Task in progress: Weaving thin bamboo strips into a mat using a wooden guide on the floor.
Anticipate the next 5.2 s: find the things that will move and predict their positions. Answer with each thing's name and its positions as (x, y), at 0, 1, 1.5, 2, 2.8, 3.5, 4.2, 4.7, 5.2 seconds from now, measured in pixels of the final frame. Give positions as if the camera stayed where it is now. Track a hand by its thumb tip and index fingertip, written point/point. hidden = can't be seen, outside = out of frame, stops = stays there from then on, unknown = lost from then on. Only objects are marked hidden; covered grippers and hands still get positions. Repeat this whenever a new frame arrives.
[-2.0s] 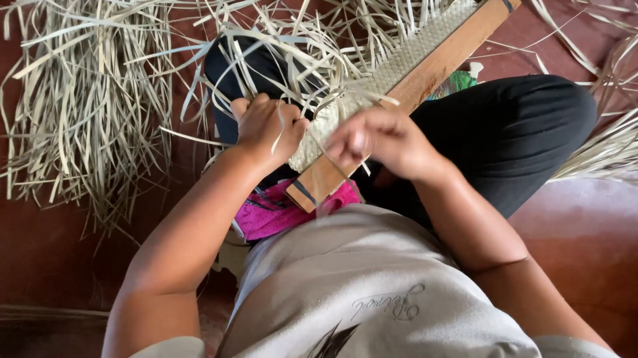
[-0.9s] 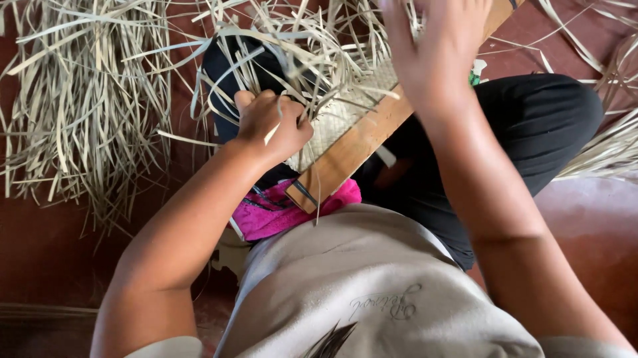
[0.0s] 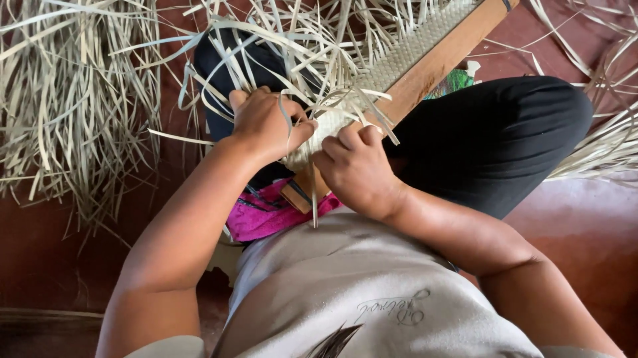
woven bamboo mat with wooden guide: (384, 89) (391, 83) (379, 83) (391, 78) (381, 82) (384, 81) (380, 81) (383, 78) (386, 77)
thin bamboo strip: hidden (262, 119) (194, 178) (178, 201) (219, 78) (234, 71) (231, 84) (238, 105) (244, 101)
left hand: (307, 122)/(299, 126) (305, 116)/(290, 123) (313, 103)/(284, 121) (286, 135)/(274, 137) (283, 122)/(271, 120) (274, 119)/(275, 123) (282, 117)/(277, 125) (283, 119)/(282, 119) (287, 119)/(281, 123)
right hand: (318, 151)/(324, 160) (277, 127)/(278, 121) (188, 277)/(182, 276) (326, 122)/(321, 114) (298, 109)/(293, 104) (293, 102)/(294, 96) (299, 139)/(294, 134) (308, 108)/(302, 112) (310, 97)/(305, 92)

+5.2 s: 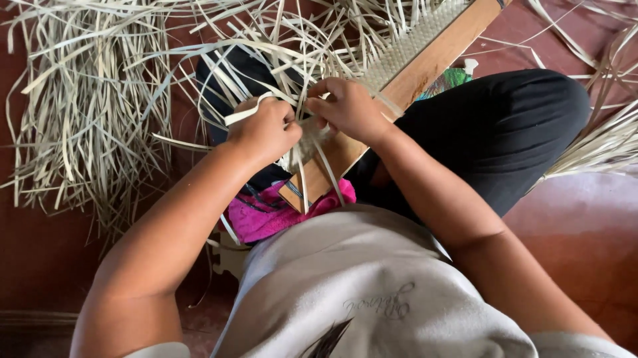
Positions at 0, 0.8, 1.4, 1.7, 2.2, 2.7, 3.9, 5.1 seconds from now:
woven bamboo mat with wooden guide: (387, 82) (385, 84) (356, 114) (395, 72) (381, 87) (394, 77) (384, 84) (374, 94)
thin bamboo strip: hidden hidden hidden hidden hidden hidden (107, 200) (193, 123)
left hand: (291, 127)/(285, 131) (298, 123)/(292, 131) (295, 123)/(290, 128) (295, 127)/(294, 129) (303, 119)/(297, 125) (297, 121)/(296, 120) (278, 109)/(274, 105) (309, 119)/(305, 122)
right hand: (312, 105)/(308, 100) (317, 149)/(314, 133) (331, 22)/(333, 25) (328, 109)/(323, 100) (316, 135)/(325, 137) (328, 119)/(329, 113) (167, 192)/(154, 195) (314, 153)/(316, 151)

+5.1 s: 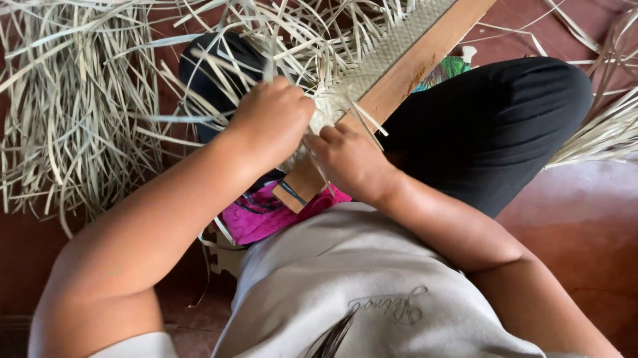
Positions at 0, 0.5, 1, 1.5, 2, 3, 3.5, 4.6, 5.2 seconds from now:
woven bamboo mat with wooden guide: (371, 85) (367, 84) (365, 85) (363, 82) (360, 82) (375, 70) (370, 75) (371, 75) (343, 110)
thin bamboo strip: (184, 119) (157, 132) (168, 109) (170, 115) (162, 105) (170, 96) (174, 83) (216, 95) (206, 111)
left hand: (304, 112)/(301, 116) (268, 120)/(266, 115) (272, 110)/(270, 108) (276, 107)/(267, 120) (266, 108)/(274, 119) (262, 112)/(258, 115) (265, 104)/(268, 111) (279, 106)/(271, 115) (284, 105)/(274, 109)
right hand: (310, 147)/(312, 145) (310, 153)/(309, 145) (310, 154)/(314, 152) (315, 156)/(314, 146) (316, 141)/(310, 126) (297, 64)/(282, 71) (288, 100)/(286, 95) (299, 134)/(306, 119) (286, 49)/(292, 42)

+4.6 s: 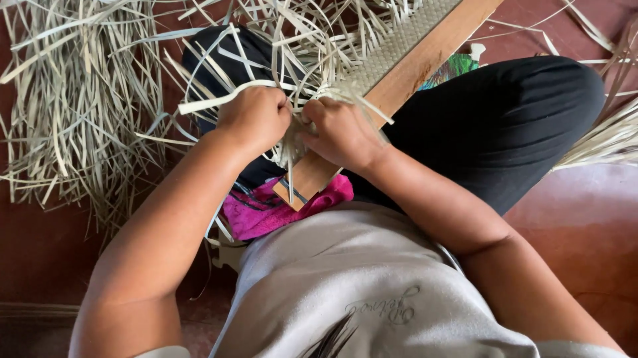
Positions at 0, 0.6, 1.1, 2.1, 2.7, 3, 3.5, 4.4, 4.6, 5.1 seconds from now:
woven bamboo mat with wooden guide: (377, 80) (349, 114) (378, 76) (380, 79) (400, 69) (405, 61) (392, 73) (380, 83) (380, 83) (391, 67)
thin bamboo strip: (221, 99) (211, 115) (207, 107) (201, 116) (202, 136) (197, 118) (200, 122) (193, 130) (195, 131) (211, 130)
left hand: (284, 110)/(276, 119) (289, 110)/(279, 113) (295, 115)/(281, 125) (298, 107)/(284, 125) (302, 113)/(291, 116) (303, 115)/(285, 118) (303, 109)/(290, 114) (302, 109)/(289, 118) (304, 104)/(292, 119) (302, 119)/(295, 118)
right hand: (304, 138)/(311, 124) (291, 55)/(298, 47) (306, 111)/(304, 105) (323, 143)/(304, 130) (315, 84)/(315, 81) (303, 51)/(307, 50) (322, 107)/(316, 94) (310, 139)/(311, 139) (322, 154)/(321, 154) (315, 115)/(318, 106)

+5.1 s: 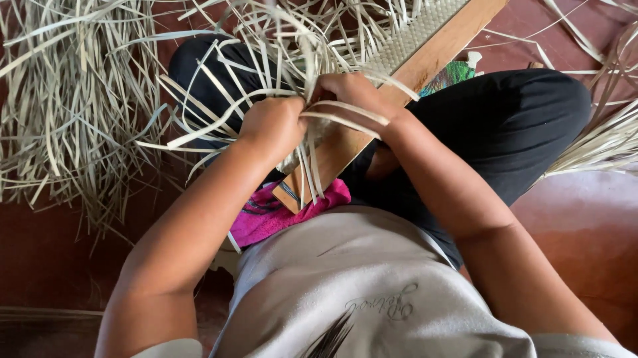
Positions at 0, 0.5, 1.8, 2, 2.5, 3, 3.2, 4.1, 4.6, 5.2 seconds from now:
woven bamboo mat with wooden guide: (389, 72) (387, 71) (377, 77) (376, 75) (377, 76) (376, 77) (376, 78) (408, 54) (386, 76) (379, 81)
thin bamboo strip: (209, 128) (172, 139) hidden hidden hidden hidden hidden hidden hidden hidden
thin bamboo strip: hidden (217, 156) (197, 72) (188, 74) (176, 99) (170, 108) (169, 106) (190, 118) (212, 104) (212, 103)
left hand: (301, 119)/(293, 119) (278, 108)/(297, 113) (268, 115)/(269, 119) (271, 109)/(266, 113) (270, 108)/(267, 113) (269, 116)/(270, 118) (276, 114)/(271, 117) (282, 118)/(273, 121) (288, 115)/(280, 116) (286, 110)/(281, 114)
right hand: (314, 116)/(317, 108) (265, 143)/(268, 145) (280, 110)/(277, 99) (278, 109)/(274, 97) (280, 102)/(278, 95) (284, 125)/(283, 119) (289, 131)/(284, 125) (313, 41)/(321, 34) (300, 101)/(300, 99) (298, 139)/(292, 133)

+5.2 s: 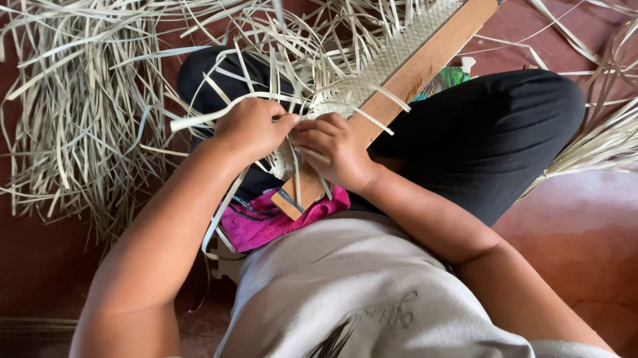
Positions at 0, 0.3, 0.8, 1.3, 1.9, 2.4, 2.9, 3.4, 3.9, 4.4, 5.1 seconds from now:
woven bamboo mat with wooden guide: (377, 87) (373, 88) (376, 82) (376, 84) (371, 87) (374, 87) (348, 117) (384, 73) (386, 68) (387, 71) (376, 83)
thin bamboo strip: (214, 114) (230, 100) (210, 128) (207, 119) (179, 110) (185, 114) (186, 122) (181, 114) (183, 111) (186, 119) hidden
thin bamboo strip: hidden hidden hidden hidden hidden hidden hidden hidden hidden (343, 87) (168, 119)
left hand: (286, 119)/(282, 123) (284, 119)/(279, 127) (286, 121)/(280, 121) (287, 120)/(275, 125) (286, 116)/(278, 120) (294, 112)/(285, 120) (296, 116)/(280, 121) (299, 111)/(284, 117) (301, 118)/(294, 122) (294, 116)/(290, 117) (298, 101)/(300, 100)
right hand: (298, 147)/(292, 142) (301, 144)/(306, 132) (308, 96)/(298, 103) (308, 108)/(302, 105) (298, 142)/(296, 141) (311, 128)/(316, 124) (337, 35)/(343, 21) (327, 125)/(322, 115) (330, 110)/(330, 119) (314, 108)/(306, 103) (194, 147)/(198, 150)

